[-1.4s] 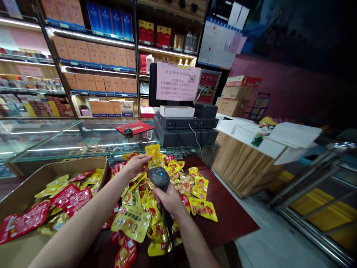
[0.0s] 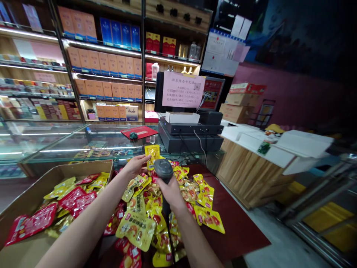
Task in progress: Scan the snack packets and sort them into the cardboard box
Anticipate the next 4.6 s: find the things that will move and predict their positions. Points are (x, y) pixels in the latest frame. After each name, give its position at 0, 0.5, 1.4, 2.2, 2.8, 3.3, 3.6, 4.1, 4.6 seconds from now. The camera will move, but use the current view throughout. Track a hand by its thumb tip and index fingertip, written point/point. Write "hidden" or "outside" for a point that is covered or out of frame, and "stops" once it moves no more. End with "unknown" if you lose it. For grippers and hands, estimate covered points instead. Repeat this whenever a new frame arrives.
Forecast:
black barcode scanner: (164, 179) (108, 174) (177, 173) (186, 180) (180, 175) (181, 180) (167, 189) (165, 189) (164, 190)
yellow snack packet: hidden hidden hidden (175, 169) (171, 170) (161, 163) (160, 160) stops
right hand: (156, 177)/(157, 173) (96, 167)/(99, 167) (170, 169)/(171, 170) (183, 171)/(185, 173) (178, 169)/(178, 168) (174, 177)/(174, 176) (161, 190)/(161, 195) (158, 190)/(158, 193) (157, 190)/(156, 193)

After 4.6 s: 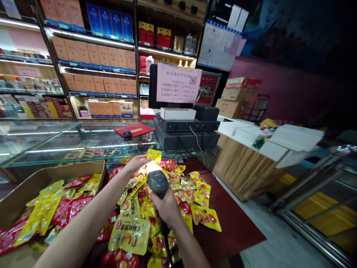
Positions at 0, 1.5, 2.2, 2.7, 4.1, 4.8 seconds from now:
black barcode scanner: (159, 191) (160, 175) (174, 176) (170, 177) hidden (155, 173)
yellow snack packet: (154, 159) (29, 228) stops
yellow snack packet: hidden hidden (159, 170) (159, 163) (155, 162) (142, 165)
left hand: (155, 160)/(155, 159) (137, 160)/(143, 165) (155, 165)/(158, 171) (158, 168)/(156, 163) (153, 161)/(150, 162) (137, 157)/(140, 161)
right hand: (151, 193)/(151, 195) (153, 170)/(155, 171) (167, 169)/(167, 169) (163, 174)/(162, 172) unknown

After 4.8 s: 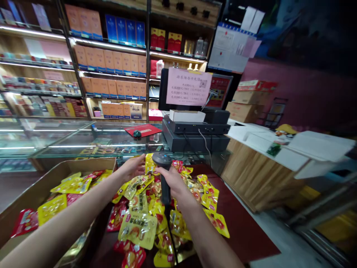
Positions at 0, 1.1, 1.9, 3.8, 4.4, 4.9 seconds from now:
black barcode scanner: (164, 172) (160, 175) (207, 196) (184, 185) (133, 170) (114, 176)
gold foil snack packet: hidden hidden (188, 188) (167, 174) (119, 165) (97, 183)
left hand: (147, 155)/(149, 160) (139, 160)/(143, 163) (189, 198)/(187, 186) (168, 174)/(168, 171) (112, 154)/(116, 160) (89, 155)/(93, 159)
right hand: (155, 169)/(154, 167) (152, 169)/(153, 169) (201, 192)/(200, 189) (175, 181)/(176, 177) (123, 165)/(126, 165) (104, 171)/(105, 170)

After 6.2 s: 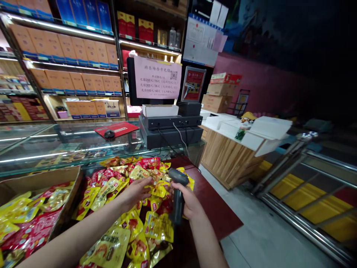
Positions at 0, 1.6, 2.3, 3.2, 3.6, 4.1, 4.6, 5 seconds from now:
black barcode scanner: (178, 188) (147, 196) (115, 175) (159, 190) (189, 226) (174, 223) (149, 255) (151, 252)
yellow snack packet: hidden (140, 163) (100, 169) hidden hidden hidden hidden hidden
yellow snack packet: (160, 227) (160, 227) (160, 227) (160, 227) (160, 227) (154, 213) (142, 193) (143, 193)
left hand: (152, 177)/(155, 179) (137, 165)/(135, 166) (92, 161)/(99, 164) (126, 186)/(133, 186) (154, 230)/(157, 209) (153, 222)/(151, 212) (145, 203)/(136, 194) (146, 203)/(134, 194)
right hand: (172, 183)/(172, 182) (138, 199)/(140, 204) (101, 173)/(105, 170) (151, 192)/(151, 183) (182, 233)/(180, 220) (164, 229)/(163, 219) (135, 262)/(140, 258) (138, 259)/(141, 253)

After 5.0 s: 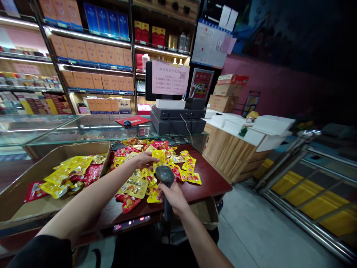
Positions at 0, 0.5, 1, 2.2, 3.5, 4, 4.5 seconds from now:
black barcode scanner: (166, 182) (148, 153) (84, 144) (210, 173) (168, 163) (164, 167) (164, 165)
yellow snack packet: (159, 157) (137, 155) hidden hidden hidden hidden hidden
yellow snack packet with red print: (191, 177) (191, 177) (191, 177) (191, 176) (154, 154) (155, 147) (130, 154)
left hand: (161, 161)/(153, 157) (135, 145)/(134, 149) (73, 142)/(74, 143) (188, 167)/(185, 170) (155, 153)/(150, 153) (158, 147)/(152, 146) unknown
right hand: (159, 184)/(159, 184) (141, 150)/(143, 150) (74, 142)/(79, 141) (204, 171)/(204, 169) (163, 165)/(163, 163) (156, 169)/(159, 169) (157, 166)/(159, 166)

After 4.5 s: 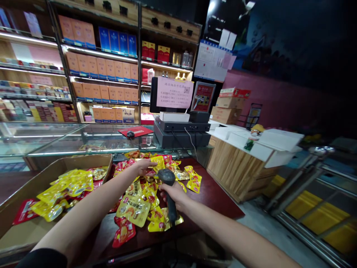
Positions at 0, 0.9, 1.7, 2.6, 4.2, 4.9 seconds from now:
black barcode scanner: (168, 185) (90, 173) (200, 166) (192, 171) (150, 174) (97, 166)
yellow snack packet with red print: (132, 172) (50, 200) hidden hidden hidden hidden
yellow snack packet: (195, 183) (195, 183) (195, 183) (177, 172) (136, 158) (44, 216)
right hand: (160, 186)/(162, 187) (78, 176)/(81, 173) (194, 163)/(194, 162) (187, 170)/(186, 168) (143, 177)/(142, 174) (88, 168)/(90, 165)

